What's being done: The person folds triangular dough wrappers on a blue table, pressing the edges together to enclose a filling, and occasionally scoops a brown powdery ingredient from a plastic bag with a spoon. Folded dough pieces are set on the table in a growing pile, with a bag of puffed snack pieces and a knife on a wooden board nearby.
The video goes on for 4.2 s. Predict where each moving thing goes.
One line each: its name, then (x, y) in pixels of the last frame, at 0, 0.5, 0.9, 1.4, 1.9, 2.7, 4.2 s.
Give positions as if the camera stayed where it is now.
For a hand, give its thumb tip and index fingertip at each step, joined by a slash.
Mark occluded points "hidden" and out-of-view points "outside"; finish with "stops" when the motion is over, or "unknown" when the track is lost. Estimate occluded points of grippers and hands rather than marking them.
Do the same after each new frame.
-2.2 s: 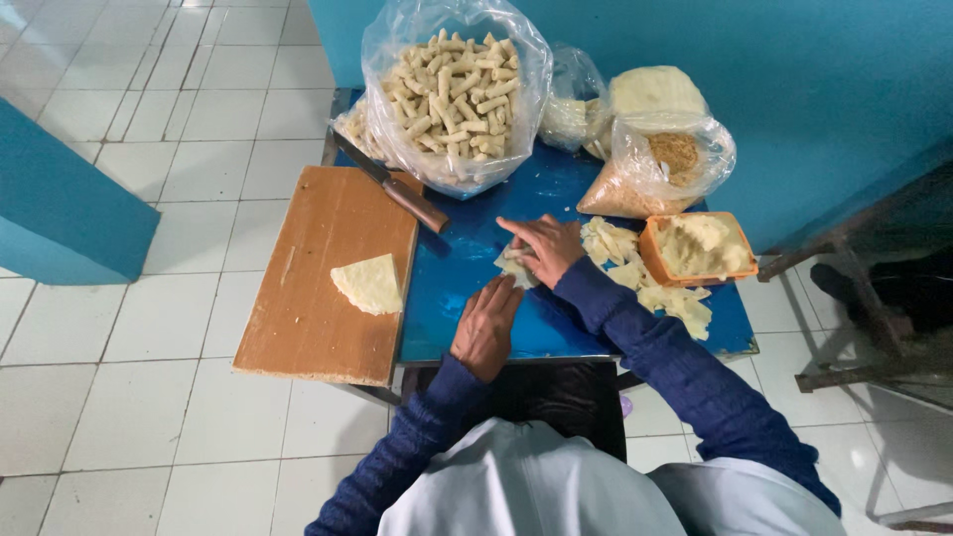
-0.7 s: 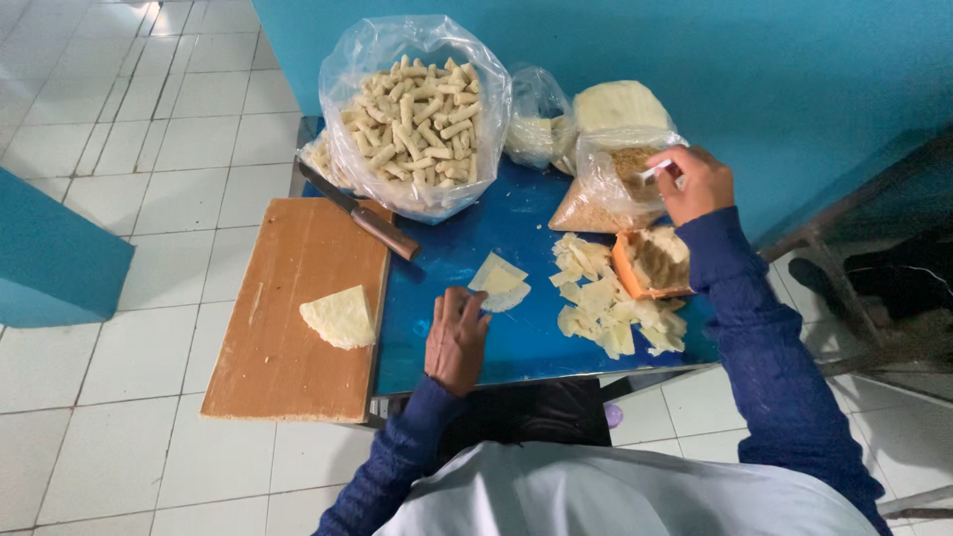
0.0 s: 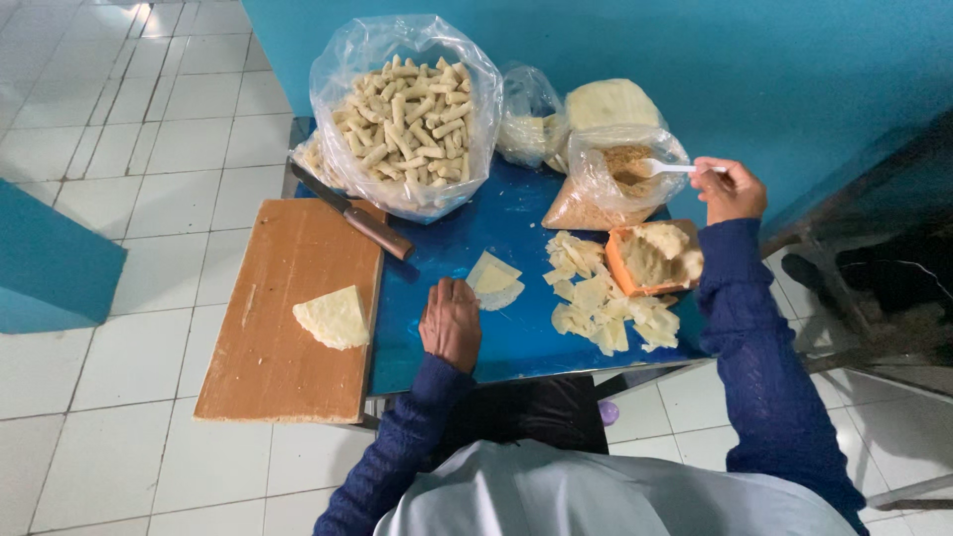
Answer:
white plastic spoon: (669, 168) (674, 169) (678, 168) (537, 251) (527, 268) (630, 190) (634, 186)
left hand: (475, 301)/(469, 297) (476, 292)/(472, 294) (484, 299)/(471, 290) (481, 300)/(470, 281) (479, 292)/(469, 279) (482, 289)/(473, 271) (481, 283)/(476, 284)
right hand: (700, 155)/(699, 153) (704, 153)/(703, 150) (708, 156)/(706, 155) (565, 239)/(558, 232) (545, 258)/(539, 257) (670, 194)/(664, 185) (520, 288)/(512, 281)

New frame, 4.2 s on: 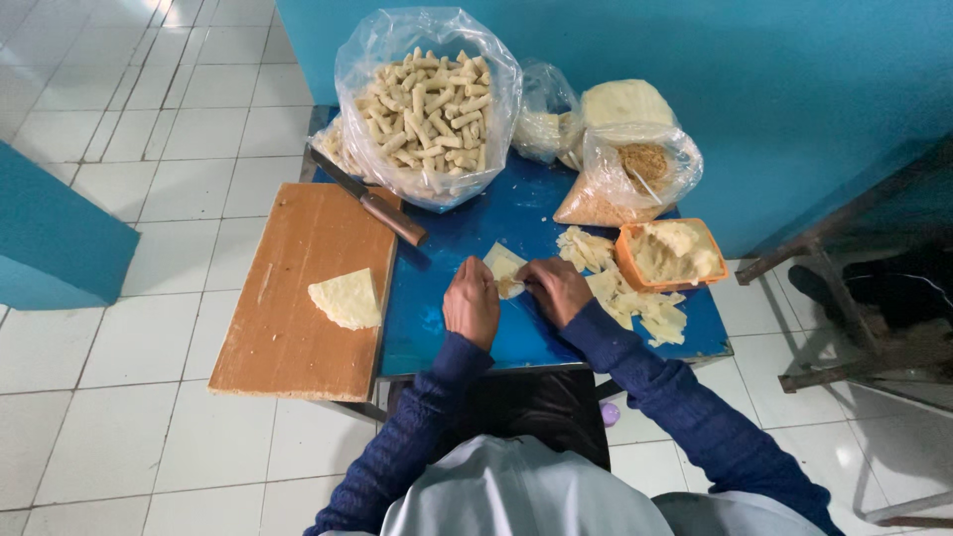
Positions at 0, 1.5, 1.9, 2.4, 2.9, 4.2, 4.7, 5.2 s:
triangular dough wrapper: hidden hidden hidden hidden hidden (520, 254) (496, 309) (496, 309)
left hand: (489, 277)/(484, 277) (508, 266)/(502, 271) (503, 260)/(506, 261) (499, 264)/(498, 262) (485, 270)/(480, 253) (524, 253)/(518, 241) (489, 304)/(487, 267) (482, 311)/(481, 273)
right hand: (528, 283)/(520, 276) (509, 278)/(506, 268) (501, 269)/(502, 261) (506, 271)/(505, 264) (508, 261)/(489, 236) (634, 110)/(618, 101) (657, 189)/(656, 193) (674, 182)/(667, 178)

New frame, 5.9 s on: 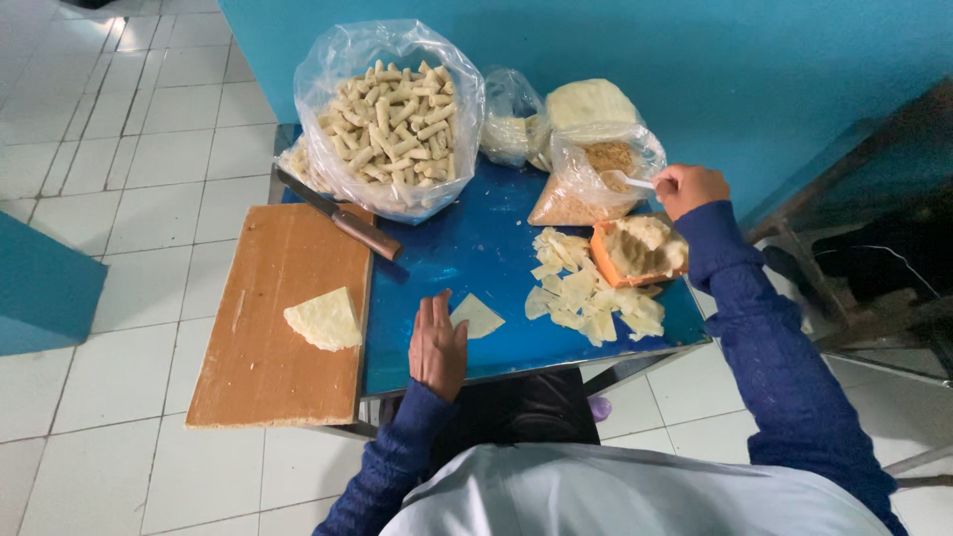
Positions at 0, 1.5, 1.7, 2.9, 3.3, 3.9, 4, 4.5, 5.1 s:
white plastic spoon: (633, 182) (657, 175) (658, 173) (499, 311) (498, 310) (498, 307) (498, 304) (641, 163) (628, 191)
left hand: (463, 324)/(447, 289) (464, 333)/(450, 307) (461, 331)/(449, 306) (458, 330)/(441, 305) (455, 329)/(439, 304) (456, 330)/(440, 306) (456, 330)/(440, 306) (464, 328)/(453, 304) (475, 349)/(466, 316)
right hand: (653, 176)/(651, 176) (683, 174)/(680, 174) (684, 175)/(682, 174) (526, 302)/(521, 303) (529, 299)/(521, 300) (525, 299)/(521, 298) (531, 295)/(524, 294) (673, 172)/(670, 168) (512, 314)/(510, 312)

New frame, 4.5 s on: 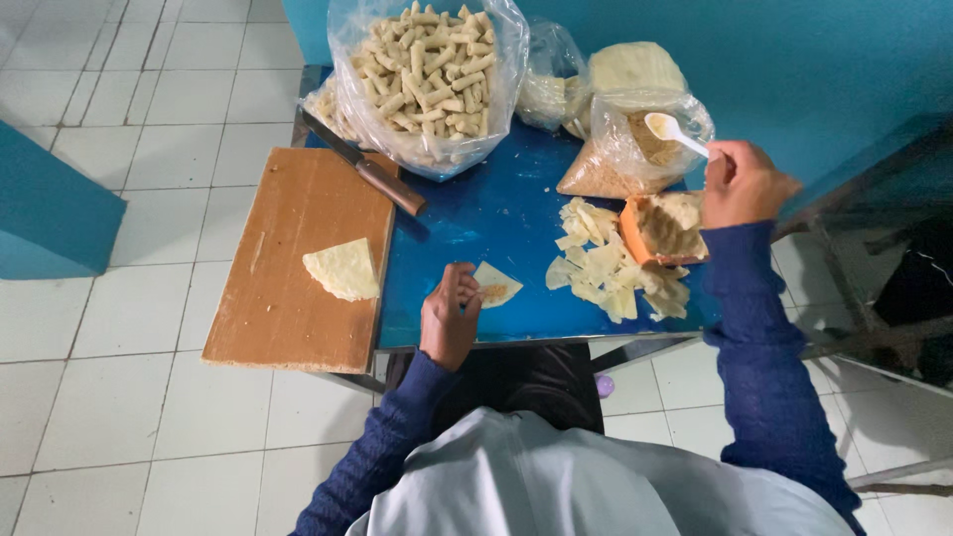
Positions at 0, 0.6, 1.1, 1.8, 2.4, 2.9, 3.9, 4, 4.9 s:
white plastic spoon: (682, 137) (665, 167) stops
triangular dough wrapper: (496, 286) (496, 285) (496, 285) (493, 284) (490, 284) (489, 280) (487, 278) (487, 277) (478, 274)
left hand: (479, 293)/(470, 268) (488, 315)/(482, 282) (481, 300)/(481, 281) (477, 294)/(479, 282) (485, 301)/(490, 296) (480, 287)/(486, 286) (489, 287)/(484, 285) (489, 287)/(481, 286) (470, 281)/(466, 261)
right hand: (714, 150)/(712, 145) (528, 284)/(526, 282) (523, 285)/(517, 282) (527, 289)/(515, 278) (504, 304)/(498, 284) (497, 283)/(496, 277) (493, 292)/(493, 283) (494, 290)/(492, 282) (507, 283)/(484, 262)

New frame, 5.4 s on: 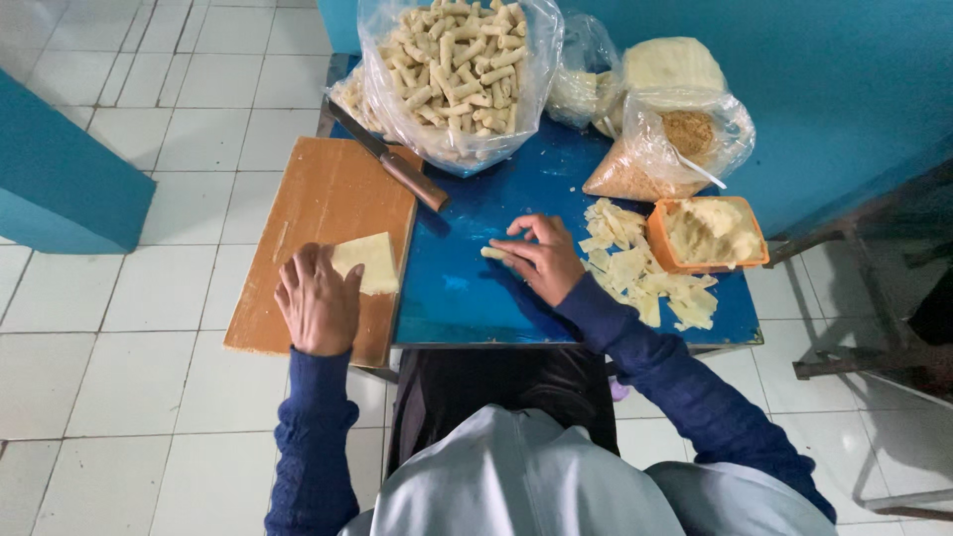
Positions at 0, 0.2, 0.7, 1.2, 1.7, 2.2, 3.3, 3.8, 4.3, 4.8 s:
stack of triangular dough wrappers: (366, 264) (365, 263) (398, 273) (582, 241) (533, 261) (561, 260) (535, 253) (523, 268) (513, 264) (478, 268)
triangular dough wrapper: hidden hidden hidden hidden hidden hidden hidden (551, 256) (541, 258) (564, 203)
left hand: (359, 270)/(329, 245) (359, 269)/(329, 245) (395, 272)/(376, 231) (488, 281)/(493, 267) (508, 262)/(528, 246) (534, 283)/(523, 248) (510, 268)/(529, 253) (502, 263)/(522, 255) (534, 275)/(510, 262) (463, 270)/(464, 258)
right hand: (509, 261)/(494, 241) (517, 249)/(496, 237) (418, 280)/(419, 236) (591, 243)/(594, 217) (530, 294)/(543, 245) (573, 266)/(576, 234) (536, 279)/(544, 265) (568, 260)/(563, 264) (547, 285)/(544, 273) (569, 213)/(566, 204)

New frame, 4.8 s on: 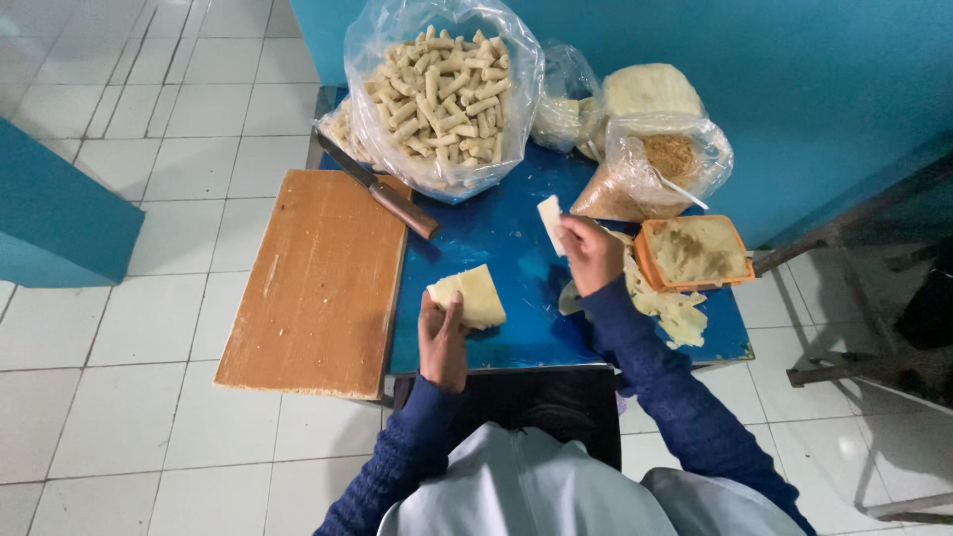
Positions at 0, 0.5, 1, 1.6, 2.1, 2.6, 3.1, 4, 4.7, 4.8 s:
stack of triangular dough wrappers: (469, 298) (479, 291) (486, 310) (473, 318) stops
triangular dough wrapper: (552, 223) (520, 250) (520, 250) (524, 257) (534, 286) (528, 300) (469, 292) (441, 296) (451, 286) (443, 285)
thin translucent dough wrapper: hidden hidden hidden hidden hidden hidden (585, 267) (515, 298) (545, 296) (538, 274)
left hand: (455, 294)/(456, 281) (455, 304)/(467, 277) (472, 313)/(468, 289) (524, 315)/(516, 296) (527, 301)/(527, 303) (513, 315)/(519, 298) (431, 309)/(443, 297) (445, 294)/(436, 259) (451, 285)/(450, 256) (443, 281)/(441, 247)
right hand: (558, 233)/(555, 224) (528, 286)/(521, 273) (502, 309)/(498, 304) (532, 252)/(537, 249) (549, 298)/(547, 289) (562, 283)/(559, 286) (617, 257)/(611, 255) (553, 316)/(539, 311) (566, 269)/(566, 269) (551, 254)/(553, 257)

